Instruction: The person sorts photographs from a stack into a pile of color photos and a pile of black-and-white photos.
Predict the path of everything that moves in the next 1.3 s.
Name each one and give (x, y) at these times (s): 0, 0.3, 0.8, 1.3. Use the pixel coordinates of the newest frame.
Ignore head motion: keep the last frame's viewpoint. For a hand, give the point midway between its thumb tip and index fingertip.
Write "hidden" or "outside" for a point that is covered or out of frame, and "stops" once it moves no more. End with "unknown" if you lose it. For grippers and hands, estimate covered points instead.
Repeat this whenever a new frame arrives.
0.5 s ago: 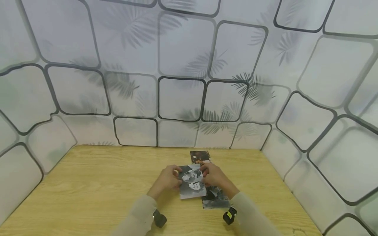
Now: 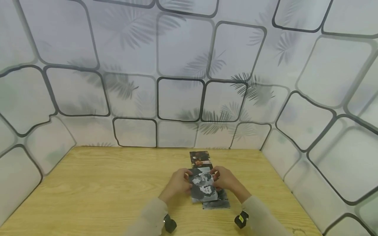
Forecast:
black-and-white portrait photo: (203, 185) (209, 187) (213, 189) (214, 191)
left hand: (192, 180) (197, 183) (201, 185) (202, 187)
right hand: (211, 180) (217, 182) (222, 184) (222, 186)

